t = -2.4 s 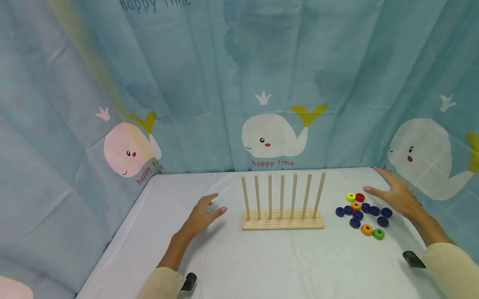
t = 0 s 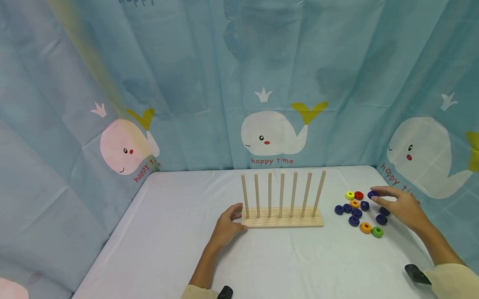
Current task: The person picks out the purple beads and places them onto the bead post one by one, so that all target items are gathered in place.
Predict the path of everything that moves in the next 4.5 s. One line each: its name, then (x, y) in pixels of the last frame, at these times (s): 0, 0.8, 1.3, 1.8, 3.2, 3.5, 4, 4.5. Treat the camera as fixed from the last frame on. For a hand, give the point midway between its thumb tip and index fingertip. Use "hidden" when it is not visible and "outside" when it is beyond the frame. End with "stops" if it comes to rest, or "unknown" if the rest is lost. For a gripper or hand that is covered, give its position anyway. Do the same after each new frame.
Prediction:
purple bead: (373, 195) (354, 178) (339, 170) (317, 169) (264, 171) (258, 171) (247, 173) (243, 173)
right hand: (371, 195) (352, 179) (338, 172) (315, 170) (261, 173) (255, 172) (242, 173) (238, 173)

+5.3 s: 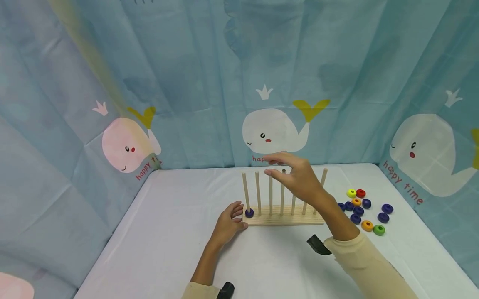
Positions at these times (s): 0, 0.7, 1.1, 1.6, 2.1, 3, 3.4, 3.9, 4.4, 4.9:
purple bead: (387, 208) (387, 208) (387, 208) (387, 208) (387, 208) (387, 208) (386, 208) (386, 207) (380, 195) (369, 183)
right hand: (260, 168) (309, 163) (332, 168) (360, 178) (385, 184) (386, 201) (387, 203) (386, 206) (380, 192) (371, 182)

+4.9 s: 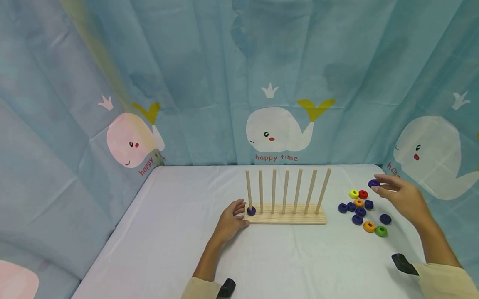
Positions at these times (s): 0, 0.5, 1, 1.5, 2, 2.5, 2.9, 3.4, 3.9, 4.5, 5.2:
purple bead: (373, 184) (361, 171) (342, 162) (320, 159) (303, 158) (285, 159) (272, 162) (261, 165) (253, 168) (248, 169) (251, 208)
right hand: (374, 183) (361, 170) (341, 161) (318, 161) (300, 158) (281, 159) (267, 163) (256, 166) (248, 169) (242, 169) (248, 170)

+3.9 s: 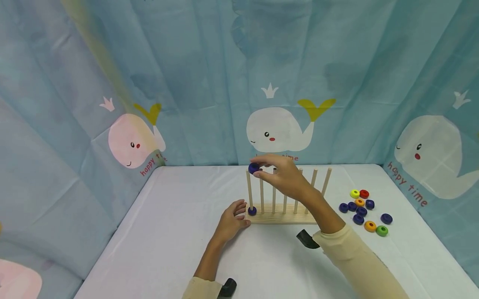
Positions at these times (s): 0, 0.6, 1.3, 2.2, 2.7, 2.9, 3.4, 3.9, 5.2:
purple bead: (254, 168) (249, 169) (252, 208) stops
right hand: (248, 169) (242, 169) (248, 171) (291, 169) (326, 170) (336, 172) (359, 181) (373, 189) (383, 212)

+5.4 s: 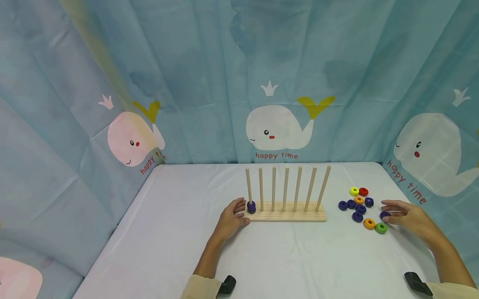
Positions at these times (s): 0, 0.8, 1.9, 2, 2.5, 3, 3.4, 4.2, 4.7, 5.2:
purple bead: (385, 216) (386, 208) (370, 177) (366, 175) (348, 168) (335, 163) (324, 162) (298, 163) (281, 165) (266, 166)
right hand: (382, 212) (384, 206) (369, 178) (365, 176) (346, 170) (333, 165) (322, 164) (294, 166) (277, 167) (261, 167)

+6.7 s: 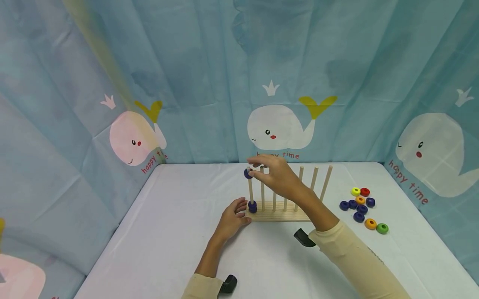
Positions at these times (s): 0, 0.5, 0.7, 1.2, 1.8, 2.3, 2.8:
purple bead: (249, 174) (252, 201) stops
right hand: (244, 168) (253, 167) (261, 165) (292, 162) (329, 166) (351, 169) (366, 177)

